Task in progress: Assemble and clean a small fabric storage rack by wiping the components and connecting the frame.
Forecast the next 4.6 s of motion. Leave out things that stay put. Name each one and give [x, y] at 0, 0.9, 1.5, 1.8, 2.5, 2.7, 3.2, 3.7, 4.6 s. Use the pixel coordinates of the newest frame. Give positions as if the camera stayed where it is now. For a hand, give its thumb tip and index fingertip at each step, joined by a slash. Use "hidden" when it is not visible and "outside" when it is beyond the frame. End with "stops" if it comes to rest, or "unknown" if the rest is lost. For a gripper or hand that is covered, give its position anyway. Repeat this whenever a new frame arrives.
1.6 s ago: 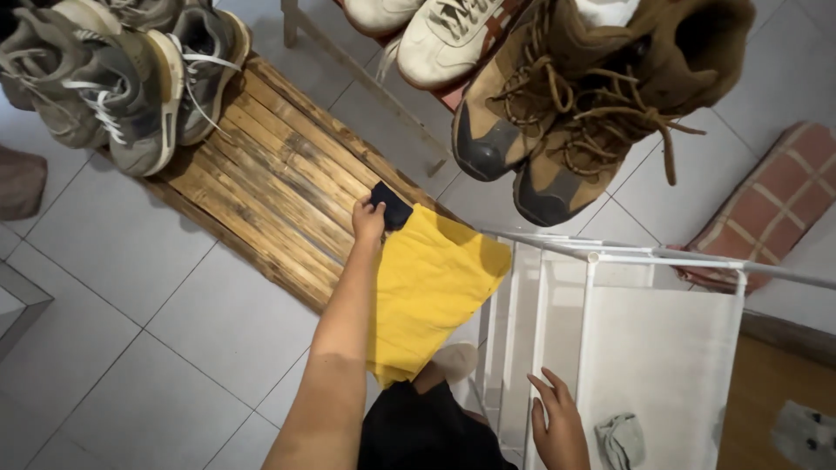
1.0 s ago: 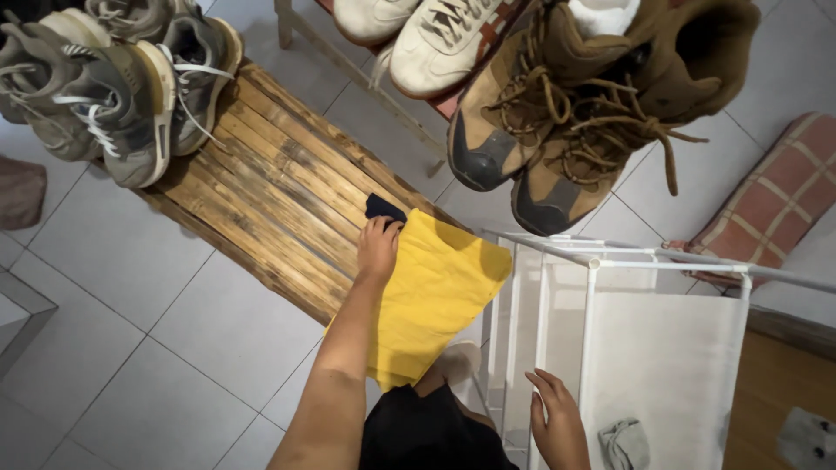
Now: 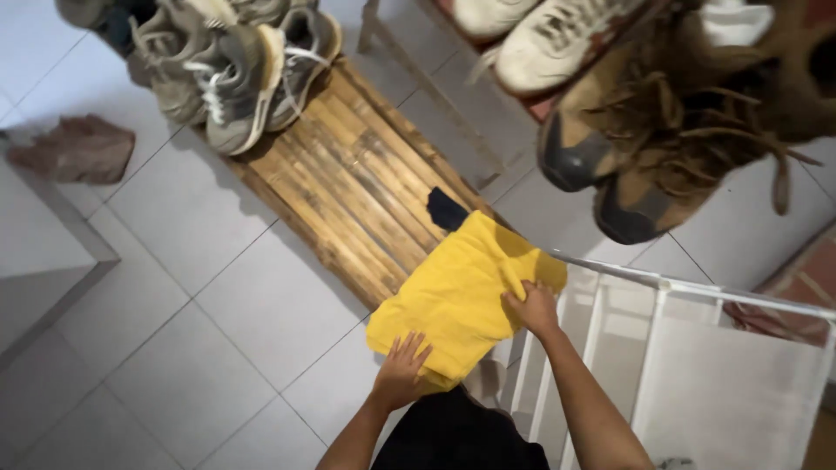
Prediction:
yellow cloth: [457, 298] [415, 287] [420, 263] [417, 272] stops
left hand: [431, 376]/[436, 344] [331, 276]/[333, 271] [377, 281]/[357, 251] [438, 276]/[436, 239] [453, 275]/[453, 253] [437, 326]/[438, 305] [486, 374]/[488, 351] [529, 435]/[533, 424] outside
right hand: [503, 297]/[519, 282] [422, 203]/[413, 207] [482, 299]/[469, 299] [514, 342]/[502, 341] [604, 403]/[586, 393] [682, 459]/[671, 446] outside outside outside

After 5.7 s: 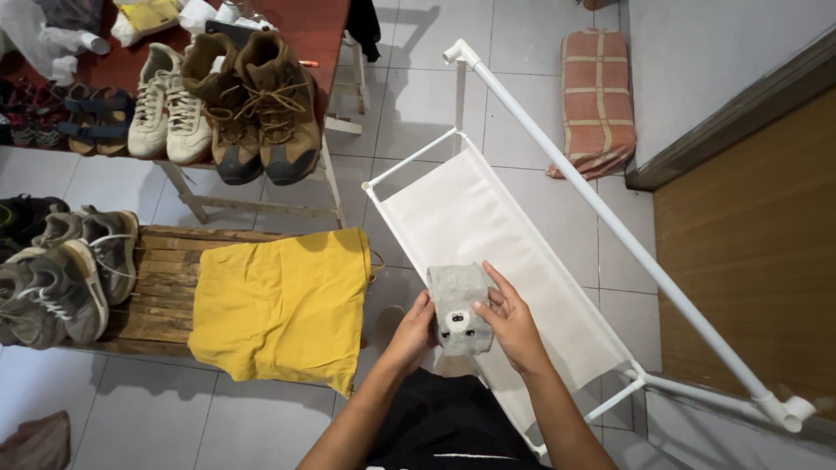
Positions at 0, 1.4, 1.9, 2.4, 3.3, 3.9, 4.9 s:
plain grey folded sock: [476, 283] [476, 283] [476, 283] [476, 283] [476, 283] [480, 291] [422, 353]
grey sock with animal face: [460, 309] [485, 316] [482, 317] [497, 329] [515, 327] [567, 368] [541, 368]
left hand: [436, 294]/[446, 289] [469, 331]/[486, 322] [488, 339]/[493, 314] [506, 363]/[505, 318] [473, 297]/[467, 276] [478, 285]/[463, 269] [434, 311]/[433, 317]
right hand: [472, 307]/[485, 262] [470, 345]/[484, 294] [477, 336]/[483, 294] [524, 302]/[490, 287] [512, 322]/[527, 305] [569, 361]/[588, 352] [535, 371]/[552, 364]

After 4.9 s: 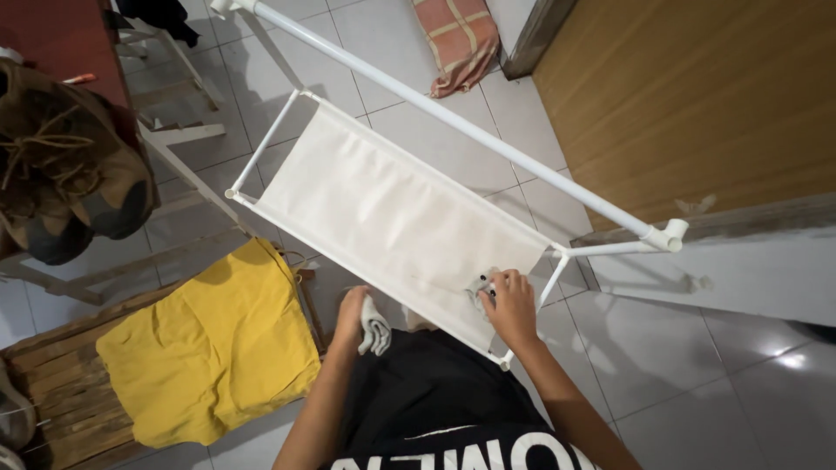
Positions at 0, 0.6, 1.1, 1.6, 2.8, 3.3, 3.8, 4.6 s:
plain grey folded sock: [374, 329] [389, 332] [392, 330] [390, 331] [381, 360] [377, 375] [375, 380] [395, 372]
grey sock with animal face: [483, 290] [502, 274] [507, 265] [499, 270] [444, 276] [425, 281] [425, 286] [538, 247]
left hand: [367, 285]/[370, 289] [390, 283]/[385, 286] [389, 280]/[387, 284] [389, 281]/[386, 284] [407, 290]/[416, 291] [412, 298]/[407, 284] [409, 298]/[408, 287] [432, 284]/[437, 300]
right hand: [480, 294]/[492, 281] [495, 279]/[509, 261] [547, 254]/[519, 239] [522, 267]/[518, 244] [481, 273]/[483, 253] [474, 255]/[460, 249] [463, 258]/[470, 261] [573, 261]/[577, 256]

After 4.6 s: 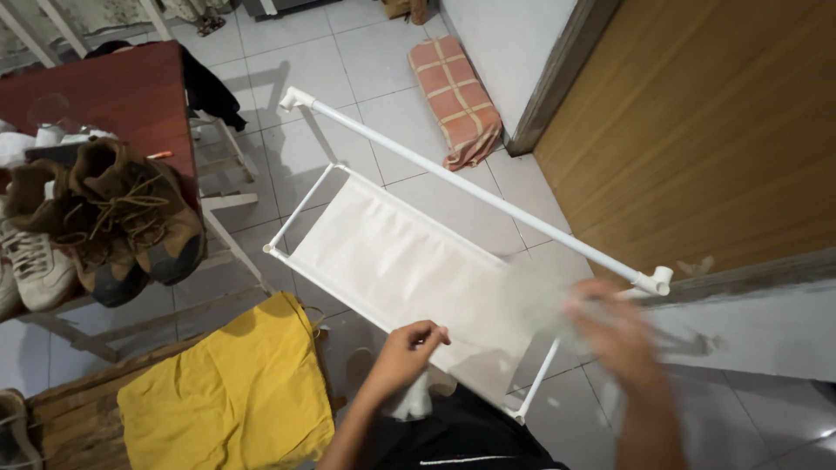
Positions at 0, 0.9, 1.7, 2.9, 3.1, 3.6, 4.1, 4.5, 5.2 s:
plain grey folded sock: [413, 398] [383, 387] [223, 368] hidden hidden hidden hidden hidden hidden
grey sock with animal face: [538, 294] [594, 265] [601, 258] [398, 145] [329, 120] [348, 123] [322, 103] [385, 123] [522, 206]
long white pole: [477, 191] [477, 191] [477, 191] [492, 201] [491, 204] [490, 200] [497, 196] [498, 197] [526, 234]
white plastic corner connector: [295, 98] [295, 98] [295, 98] [313, 104] [312, 110] [315, 106] [320, 105] [327, 102] [299, 104]
white fabric storage rack: [418, 281] [418, 281] [418, 281] [404, 255] [406, 256] [413, 258] [415, 258] [414, 249] [418, 258]
left hand: [445, 328]/[449, 345] [374, 383]/[381, 360] [250, 223]/[255, 226] [312, 89]/[319, 108] [313, 91]/[318, 111] [314, 88]/[319, 110] [326, 85]/[325, 119] [330, 82]/[333, 112] [299, 84]/[308, 111]
right hand: [570, 306]/[573, 302] [611, 276]/[609, 255] [605, 269]/[589, 252] [401, 167]/[418, 159] [344, 135]/[352, 129] [362, 144]/[376, 139] [347, 121]/[350, 114] [414, 134]/[411, 141] [533, 219]/[538, 210]

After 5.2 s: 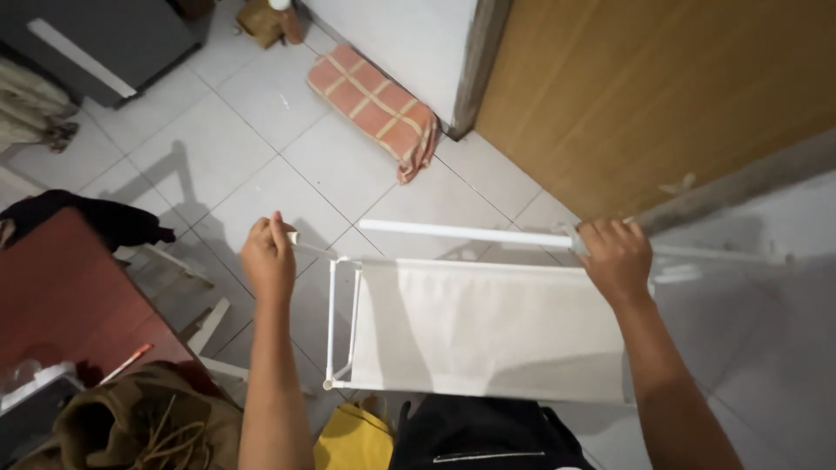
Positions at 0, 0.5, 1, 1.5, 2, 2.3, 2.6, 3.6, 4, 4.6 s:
grey sock with animal face: [579, 242] [563, 258] [528, 234] [284, 231] [285, 235] [286, 237] [277, 225] [413, 363] stops
white plastic corner connector: [290, 238] [305, 237] [310, 237] [304, 241] [298, 245] [309, 238] [310, 238] [343, 221] [318, 233] [320, 232]
white fabric storage rack: [486, 326] [490, 335] [479, 336] [483, 332] [474, 322] [474, 313] [481, 317] [494, 341] [495, 337] [490, 324]
left hand: [275, 213]/[294, 233] [288, 216]/[309, 231] [286, 243]/[306, 225] [334, 228]/[319, 212] [337, 219]/[331, 216] [338, 214]/[337, 215] [341, 217]/[346, 223] [344, 228]/[349, 232] [346, 226]/[349, 228] [351, 223]/[356, 226]
right hand: [579, 239]/[584, 231] [545, 265]/[562, 245] [546, 208]/[542, 204] [279, 245]/[300, 224] [278, 248]/[291, 233] [305, 245]/[283, 228] [286, 232]/[286, 219] [320, 288]/[325, 260] [309, 253]/[325, 227] [316, 251]/[305, 230]

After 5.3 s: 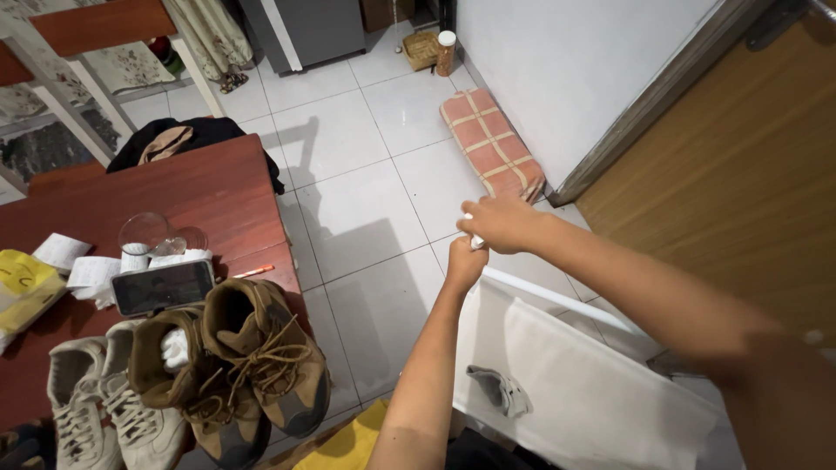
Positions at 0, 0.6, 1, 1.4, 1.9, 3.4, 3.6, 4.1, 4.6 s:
white plastic corner connector: [474, 235] [469, 223] [474, 233] [496, 162] [501, 256] outside outside outside outside
white fabric storage rack: [575, 388] [574, 384] [575, 379] [582, 392] [576, 405] [482, 396] stops
left hand: [483, 250]/[489, 250] [479, 238]/[482, 253] [482, 233]/[489, 247] [473, 227]/[468, 250] [475, 256]/[469, 244] outside outside outside [361, 436]/[368, 418]
right hand: [487, 248]/[467, 229] [464, 233]/[474, 223] [477, 239]/[468, 232] [503, 190]/[474, 166] [503, 234]/[478, 236] [438, 450]/[432, 446] [444, 445]/[439, 443] [493, 392]/[484, 390] [581, 378]/[573, 367]

